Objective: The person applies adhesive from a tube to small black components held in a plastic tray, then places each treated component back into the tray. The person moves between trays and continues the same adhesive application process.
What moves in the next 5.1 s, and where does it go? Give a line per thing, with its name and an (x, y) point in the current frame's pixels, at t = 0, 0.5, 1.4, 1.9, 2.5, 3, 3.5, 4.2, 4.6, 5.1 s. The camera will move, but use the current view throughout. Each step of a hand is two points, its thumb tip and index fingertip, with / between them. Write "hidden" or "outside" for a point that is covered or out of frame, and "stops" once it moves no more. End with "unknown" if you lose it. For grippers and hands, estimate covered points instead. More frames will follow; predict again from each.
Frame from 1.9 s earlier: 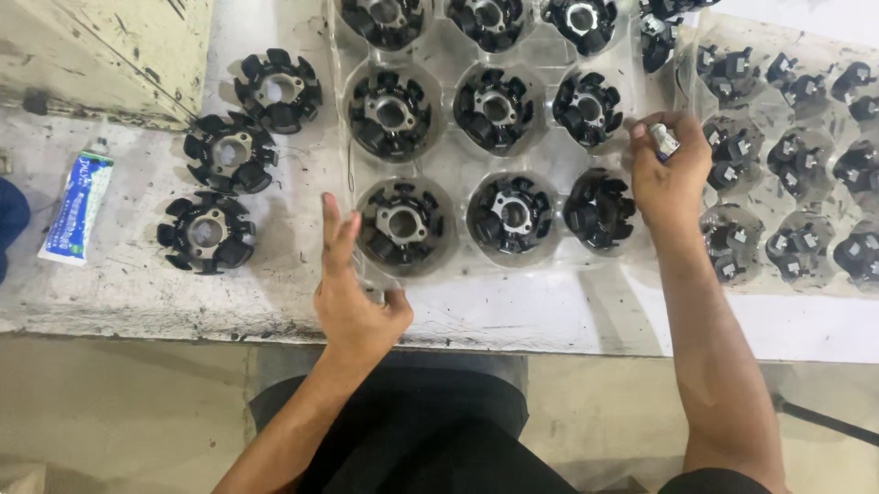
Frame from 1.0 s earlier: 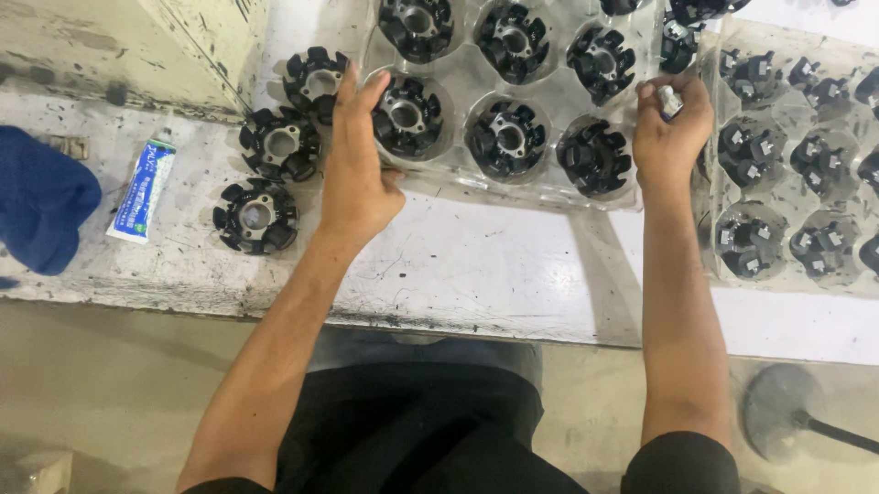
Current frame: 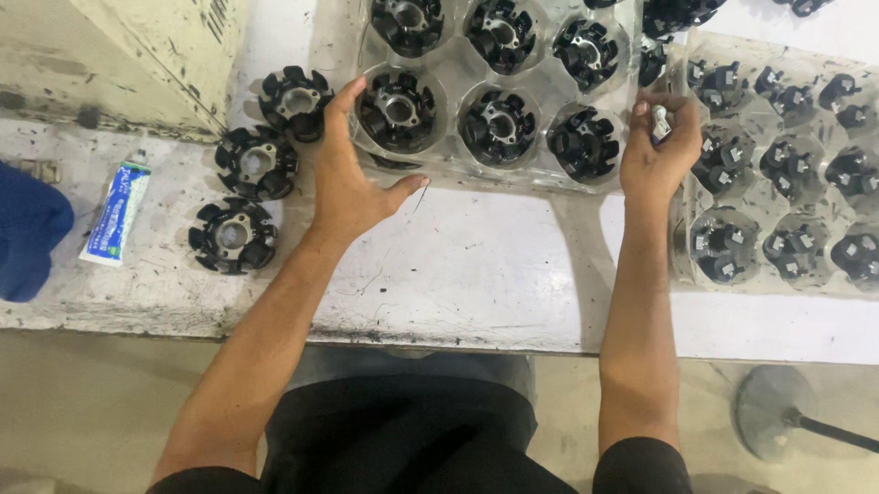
clear plastic tray of black stators and small parts: (497, 75) (493, 69) (488, 78) (490, 85) (485, 78) (490, 71) (469, 164) (466, 151) stops
small squeezed adhesive tube with nozzle: (661, 122) (644, 132) (631, 140) (633, 146) (638, 132) (634, 158) (629, 273) (647, 358) (454, 417) (422, 410)
left hand: (426, 181)/(358, 84) (422, 185)/(352, 87) (413, 190)/(346, 93) (414, 196)/(352, 101) (401, 170)/(360, 80) (389, 161)/(371, 100) (354, 310)/(338, 262) (361, 365)/(323, 329) (427, 415)/(411, 380) (405, 405)/(381, 387)
right hand: (647, 94)/(651, 92) (629, 112)/(635, 110) (615, 121)/(623, 119) (616, 126)/(624, 124) (617, 102)/(617, 103) (614, 112)/(624, 108) (608, 254)/(612, 250) (633, 338)/(656, 339) (434, 415)/(443, 372) (412, 425)/(425, 354)

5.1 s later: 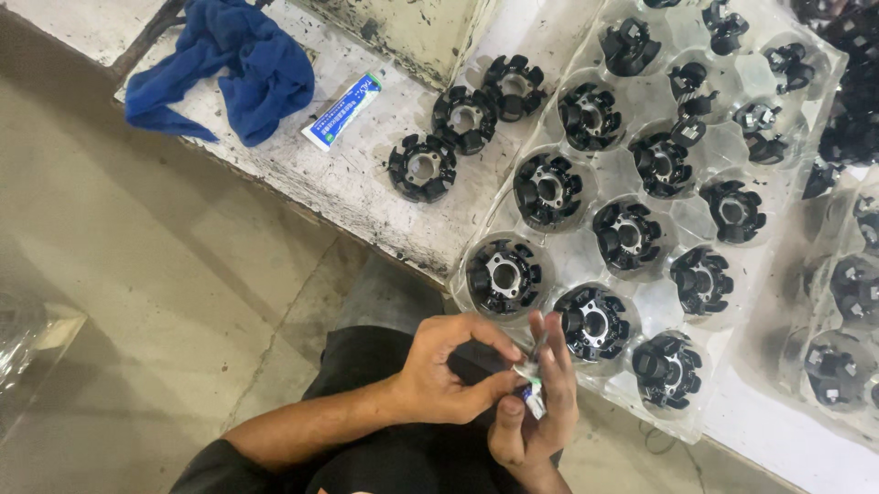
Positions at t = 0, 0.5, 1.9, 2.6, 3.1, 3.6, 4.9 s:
small squeezed adhesive tube with nozzle: (532, 390) (519, 355) (529, 362) (535, 361) (655, 359) (636, 390) (671, 386)
left hand: (517, 378)/(505, 353) (506, 356)/(493, 345) (506, 345)/(535, 341) (518, 344)/(541, 342) (484, 296)/(498, 273) (507, 224)/(524, 212) (614, 41)/(616, 3)
right hand: (516, 399)/(547, 344) (515, 369)/(533, 350) (526, 359)/(543, 355) (536, 360)/(548, 355) (657, 373)/(674, 362) (640, 383)/(649, 390) (665, 386)/(675, 367)

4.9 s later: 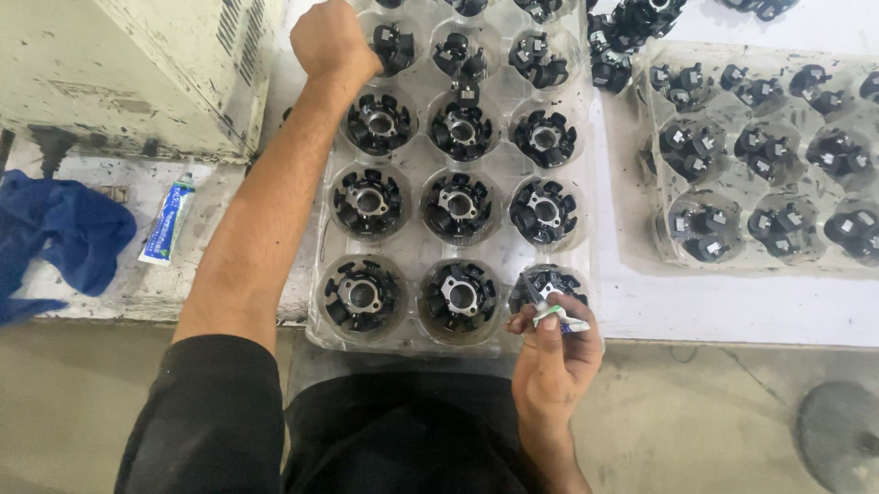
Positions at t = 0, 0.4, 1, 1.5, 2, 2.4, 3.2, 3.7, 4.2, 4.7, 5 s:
small squeezed adhesive tube with nozzle: (558, 317) (572, 334) (511, 348) (495, 370) (461, 364) (415, 352) (129, 312) outside (39, 304) outside (59, 316)
blue cloth: (62, 233) (62, 233) (62, 233) (62, 233) (62, 233) (62, 233) (62, 233) (70, 244) (61, 253) (61, 261) (46, 268)
small black component: hidden (360, 26) (331, 192) (366, 43) hidden hidden hidden hidden hidden hidden hidden
left hand: (379, 54)/(356, 26) (385, 32)/(360, 8) (356, 213)/(337, 166) (383, 45)/(363, 26) (403, 80)/(372, 45) (370, 281)/(361, 266) (140, 286)/(119, 277) (121, 276)/(116, 281) (115, 289)/(115, 288) (152, 285)/(115, 313) (151, 283)/(121, 318)
right hand: (551, 321)/(555, 298) (555, 331)/(562, 305) (513, 343)/(513, 325) (496, 352)/(497, 340) (467, 345)/(476, 330) (440, 343)/(441, 327) (290, 288)/(287, 268) (160, 263)/(155, 244) (179, 277)/(172, 261) (194, 290)/(158, 286) (198, 293)/(191, 276)

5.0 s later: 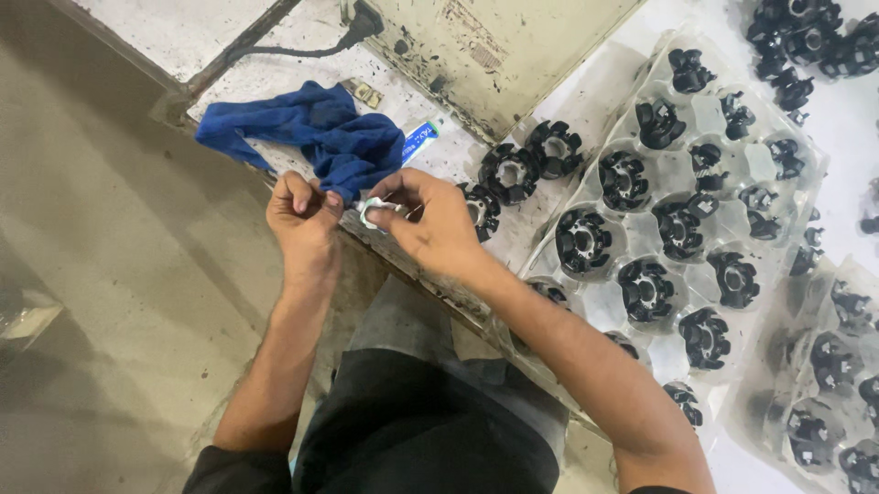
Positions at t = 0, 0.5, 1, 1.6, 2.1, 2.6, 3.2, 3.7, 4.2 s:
small squeezed adhesive tube with nozzle: (378, 210) (408, 206) (449, 200) (416, 235) (394, 202) (330, 116) (322, 83) stops
blue cloth: (323, 134) (352, 145) (395, 154) (435, 197) (435, 197) (435, 197) (359, 150) (364, 83) (351, 95)
left hand: (341, 183)/(303, 199) (340, 180)/(337, 172) (390, 230)/(364, 167) (402, 244)/(373, 212) (382, 211)/(370, 201) (320, 119)/(285, 77) (340, 134)/(295, 62) (353, 73)/(314, 25) (379, 207)/(364, 195)
right hand: (373, 217)/(376, 198) (404, 241)/(386, 219) (437, 207)/(444, 187) (413, 242)/(423, 224) (472, 295)/(482, 259) (602, 403)/(612, 382) (584, 418)/(595, 415) (574, 430)/(584, 429) (534, 452)/(555, 444)

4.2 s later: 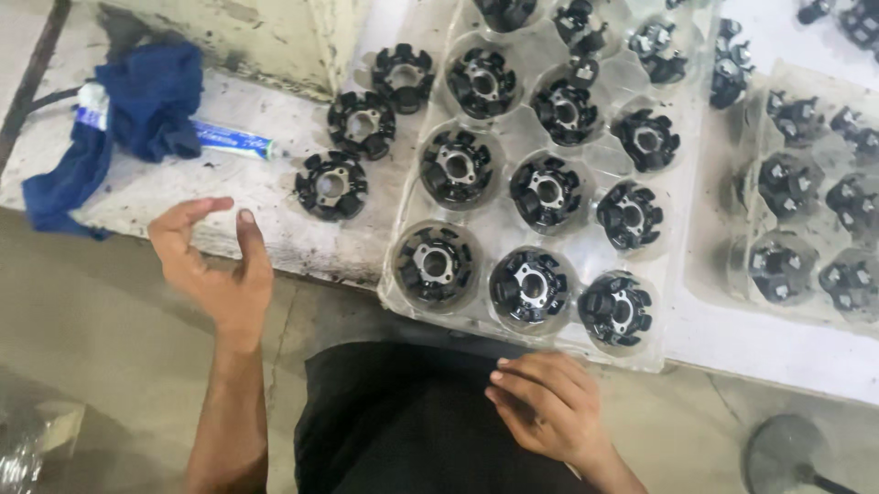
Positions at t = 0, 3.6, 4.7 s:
clear plastic tray of black stators and small parts: (556, 148) (556, 148) (560, 166)
left hand: (244, 214)/(211, 209) (270, 248)/(254, 239) (345, 265)/(321, 253)
right hand: (491, 389)/(501, 377) (676, 240)/(681, 220) (669, 362)/(643, 315)

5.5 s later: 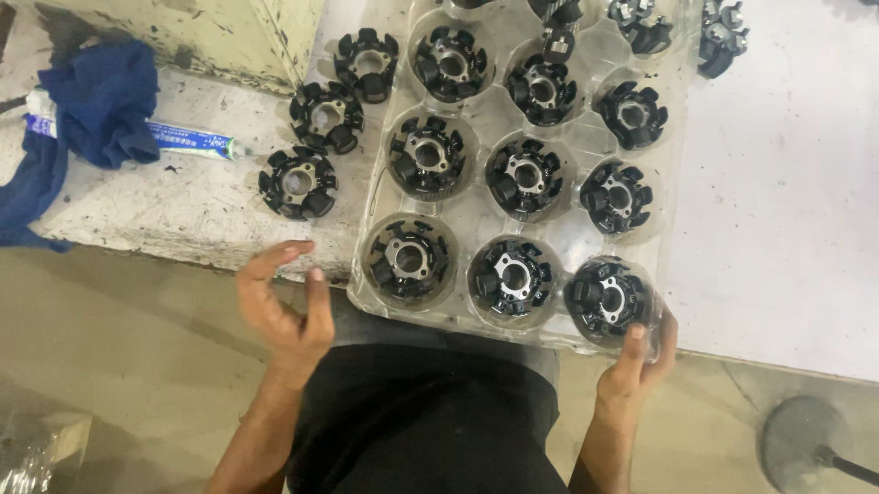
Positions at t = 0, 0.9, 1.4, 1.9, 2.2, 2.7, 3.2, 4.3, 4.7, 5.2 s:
clear plastic tray of black stators and small parts: (529, 144) (602, 130) (643, 98) (626, 120) (602, 146) (623, 225) (652, 203) (595, 203) (446, 232) (204, 316)
left hand: (310, 269)/(292, 251) (527, 399)/(496, 282) (622, 386)/(640, 288) unknown
right hand: (639, 326)/(647, 291) (751, 381)/(784, 382) (796, 351)/(819, 341) (752, 278)/(757, 278) (751, 297)/(752, 297) (836, 265)/(824, 267) (866, 218)/(839, 224) outside outside/(546, 8) (360, 90)/(350, 112)

